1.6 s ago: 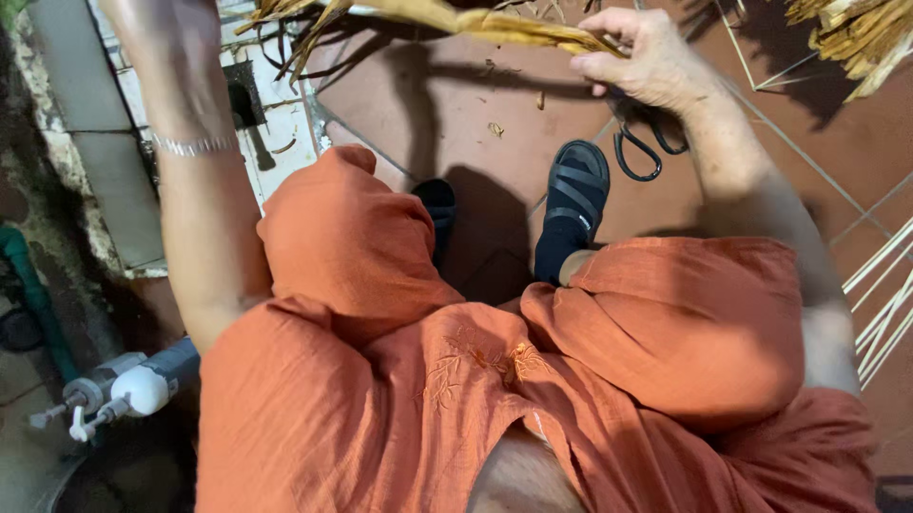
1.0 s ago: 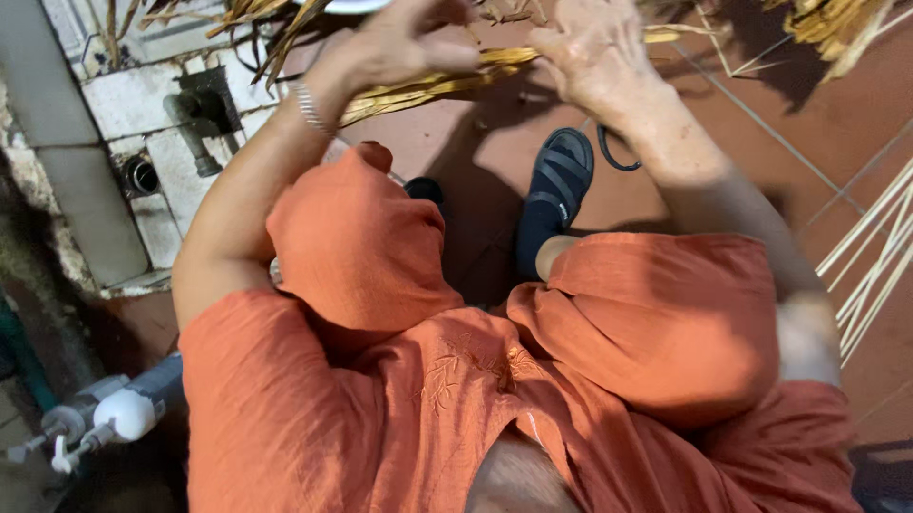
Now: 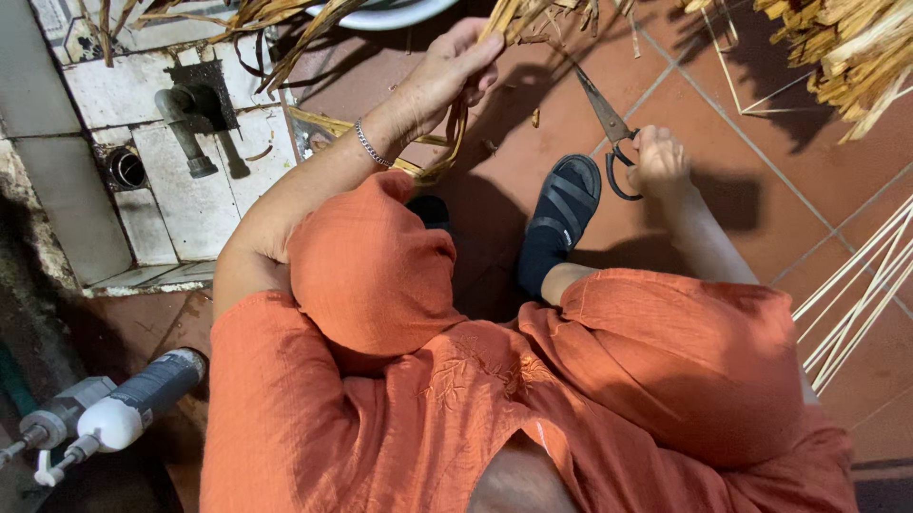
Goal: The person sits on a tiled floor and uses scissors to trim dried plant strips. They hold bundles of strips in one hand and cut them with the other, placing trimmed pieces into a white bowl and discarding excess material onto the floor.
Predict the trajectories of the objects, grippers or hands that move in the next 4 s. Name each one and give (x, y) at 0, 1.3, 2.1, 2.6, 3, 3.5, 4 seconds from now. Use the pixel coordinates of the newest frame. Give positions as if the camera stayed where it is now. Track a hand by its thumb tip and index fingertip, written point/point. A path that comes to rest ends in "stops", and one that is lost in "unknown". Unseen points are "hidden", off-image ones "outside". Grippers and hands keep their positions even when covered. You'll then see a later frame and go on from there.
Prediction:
black-handled scissors: (616, 131) (588, 111) (595, 116) (585, 87) (606, 87) (580, 109) (563, 114)
small bundle of dried plant strips: (462, 97) (450, 102) (428, 97) (421, 109) (413, 107) (419, 100) (430, 106)
left hand: (497, 38)/(498, 48) (488, 38)/(486, 51) (444, 26)/(447, 34) (440, 54)/(434, 71) (439, 51)/(437, 67) (455, 73)/(447, 88) (469, 85)/(466, 101)
right hand: (626, 159)/(634, 127) (587, 122)/(585, 103) (622, 123)/(585, 110) (617, 83)/(569, 88) (615, 87)/(587, 92) (596, 116)/(570, 92) (562, 121)/(553, 121)

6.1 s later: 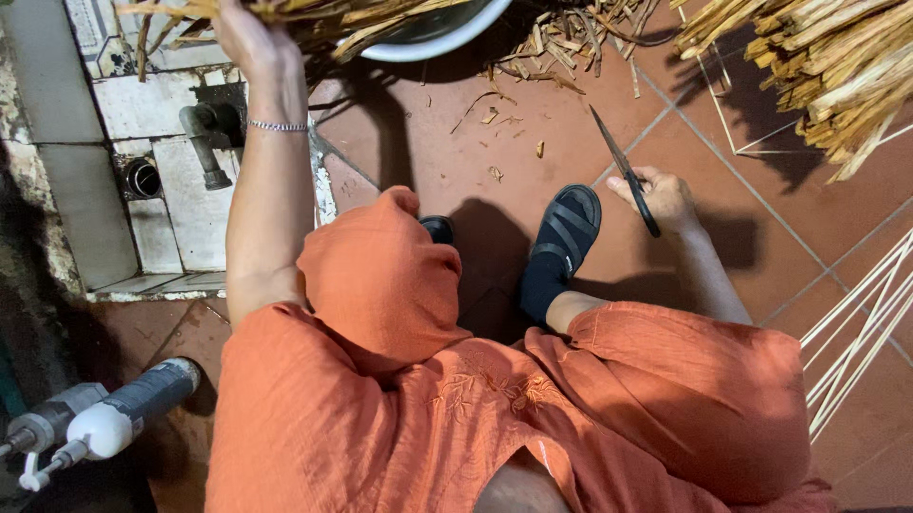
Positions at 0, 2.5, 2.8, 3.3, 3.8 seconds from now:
bundle of dried plant strips: hidden (592, 8) (492, 82) (416, 20) (425, 106)
left hand: outside (468, 72)/(476, 35) (546, 109)/(559, 25) (442, 12)/(462, 0) (311, 126)/(335, 125)
right hand: (609, 180)/(622, 175) (632, 11)/outside (519, 67)/(518, 56) (526, 72)/outside (588, 56)/(585, 53)

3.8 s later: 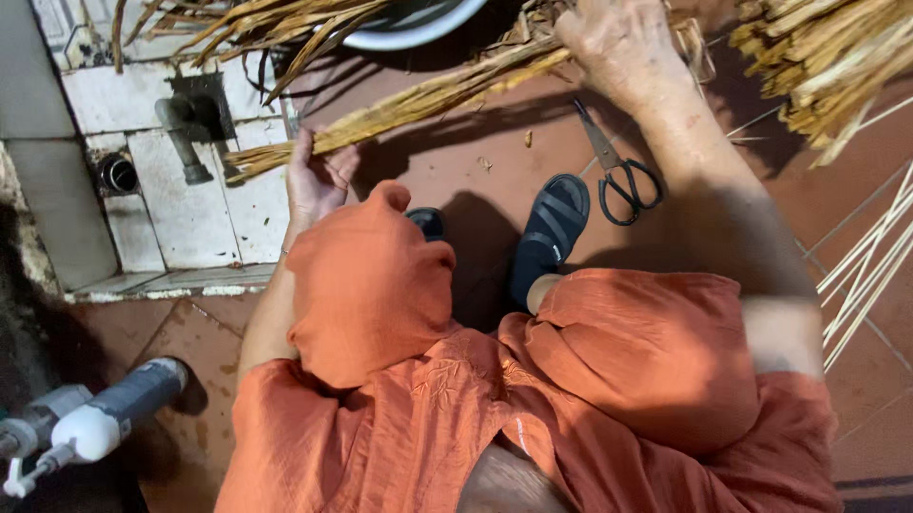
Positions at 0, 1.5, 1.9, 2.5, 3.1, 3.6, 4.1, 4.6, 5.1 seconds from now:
black-handled scissors: (611, 161) (609, 161) (608, 164) (660, 155) (573, 144) (572, 148) (588, 138) (625, 117) (624, 64)
bundle of dried plant strips: (421, 100) (457, 105) (457, 104) (457, 102) (467, 107) (471, 104) (468, 110) (465, 119) (456, 127)
left hand: (300, 120)/(325, 119) (496, 72)/(489, 89) (496, 77)/(498, 59) (491, 62)/(502, 44) (499, 81)/(513, 60) (504, 83)/(511, 86) (505, 83)/(505, 101) (517, 100)/(523, 78) (484, 178)/(487, 144)
right hand: (591, 50)/(589, 46) (591, 203)/(608, 173) (613, 192)/(627, 166) (675, 189)/(641, 164) (616, 164)/(559, 150) (599, 160)/(576, 147) (612, 162)/(579, 129) (640, 141)/(611, 110) (679, 73)/(596, 73)

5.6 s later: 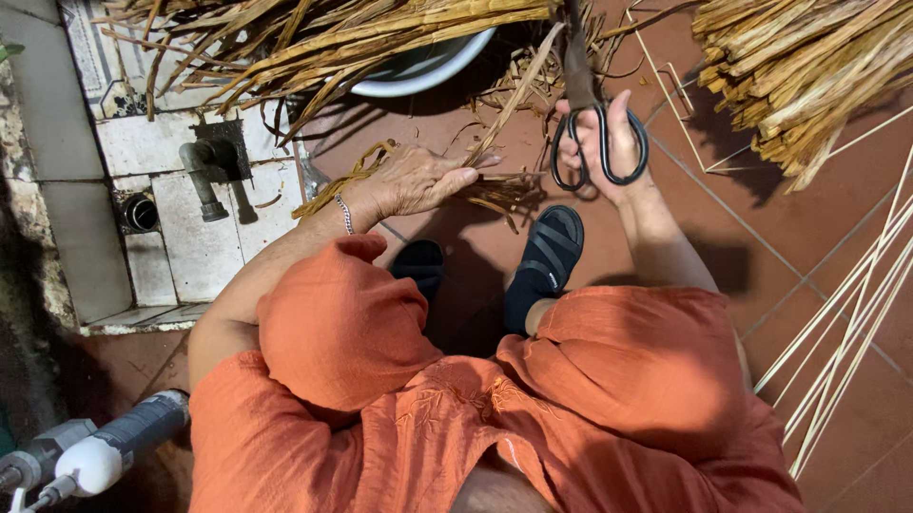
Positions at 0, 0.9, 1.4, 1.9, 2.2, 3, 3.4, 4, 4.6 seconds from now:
black-handled scissors: (582, 91) (590, 150) (567, 152) (573, 163) (577, 156) (577, 153) (579, 158) (592, 161) (554, 174)
bundle of dried plant strips: (435, 171) (416, 112) (422, 119) (423, 118) (431, 126) (432, 124) (436, 127) (439, 126) (448, 121)
left hand: (406, 350)/(403, 325) (446, 81)/(442, 88) (453, 99)/(444, 109) (455, 100)/(448, 108) (465, 126)/(457, 134) (465, 118)/(458, 127) (468, 123)/(457, 134) (458, 90)/(460, 101) (476, 94)/(479, 87)
right hand: (633, 90)/(556, 110) (619, 180)/(578, 156) (592, 170)/(555, 157) (595, 187)/(563, 163) (610, 179)/(567, 153) (619, 175)/(562, 152) (602, 171)/(565, 169) (582, 187)/(597, 178) (551, 201)/(563, 158)

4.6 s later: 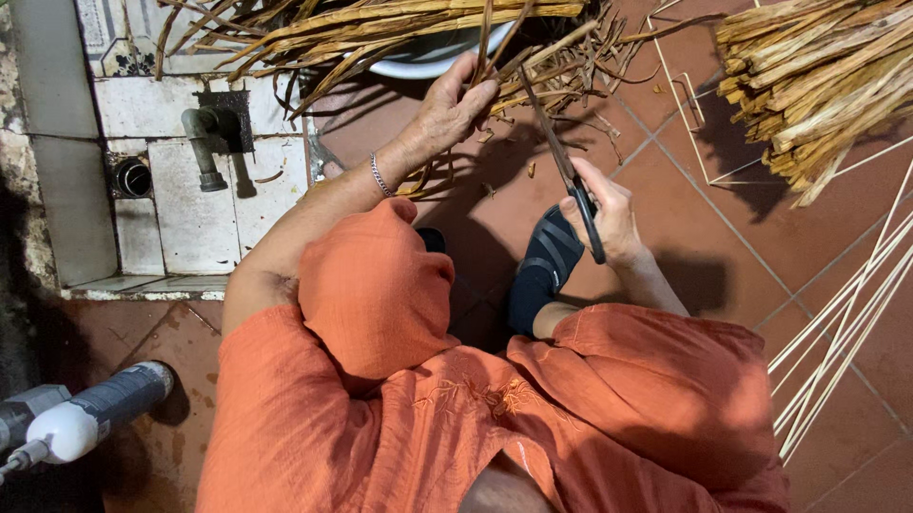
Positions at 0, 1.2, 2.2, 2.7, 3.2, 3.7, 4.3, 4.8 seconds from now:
black-handled scissors: (566, 171) (554, 172) (608, 173) (605, 226) stops
bundle of dried plant strips: (462, 108) (464, 111) (429, 89) (534, 93) (446, 79) (516, 136) stops
left hand: (494, 83)/(496, 77) (495, 95)/(496, 95) (482, 35)/(482, 50) (550, 17)/(525, 45) outside (434, 151)/(428, 138) (525, 143)/(538, 135) (525, 146)/(529, 136)
right hand: (560, 199)/(574, 157) (562, 185)/(550, 169) (591, 193)/(619, 170) (515, 194)/(562, 64) (562, 132)/(563, 119) (578, 119)/(577, 117) (607, 108)/(643, 27) (669, 81)/(637, 69)

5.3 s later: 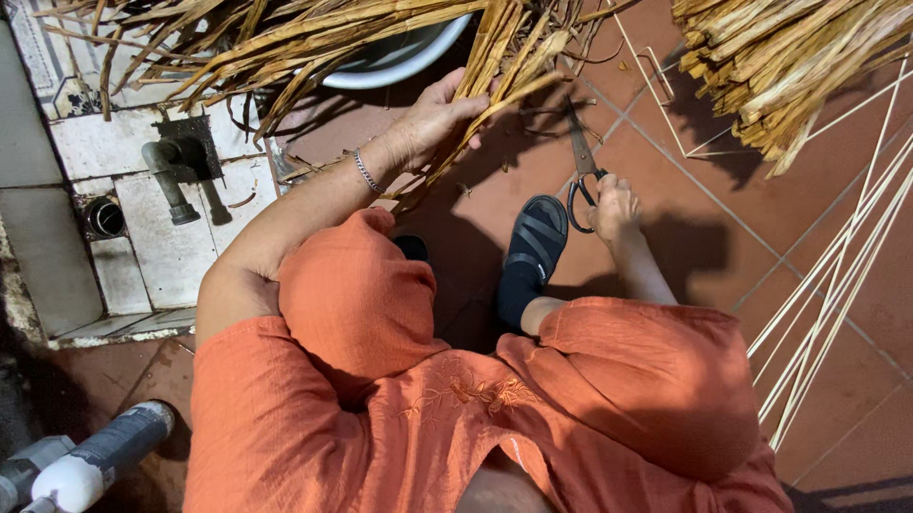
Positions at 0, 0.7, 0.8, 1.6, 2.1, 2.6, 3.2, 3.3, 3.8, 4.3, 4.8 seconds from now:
black-handled scissors: (583, 162) (600, 157) (592, 150) (570, 140) (583, 143) (563, 148) (566, 140) (566, 137) (572, 137) (556, 150) (554, 148)
left hand: (487, 103)/(493, 90) (484, 103)/(480, 88) (486, 102)/(477, 81) (501, 113)/(494, 87) (492, 99)/(497, 85) (496, 107)/(497, 94) (501, 121)/(501, 112) (501, 122)/(503, 115) (503, 119)/(507, 110) (495, 91)/(502, 91) (492, 86)/(495, 84)
right hand: (571, 177)/(588, 163) (612, 169)/(584, 150) (617, 169)/(575, 146) (579, 161)/(555, 141) (591, 170)/(568, 139) (573, 176)/(549, 144) (575, 158)/(549, 138) (574, 160)/(546, 141) (572, 170)/(550, 143) (569, 169)/(539, 154) (570, 167)/(540, 150)

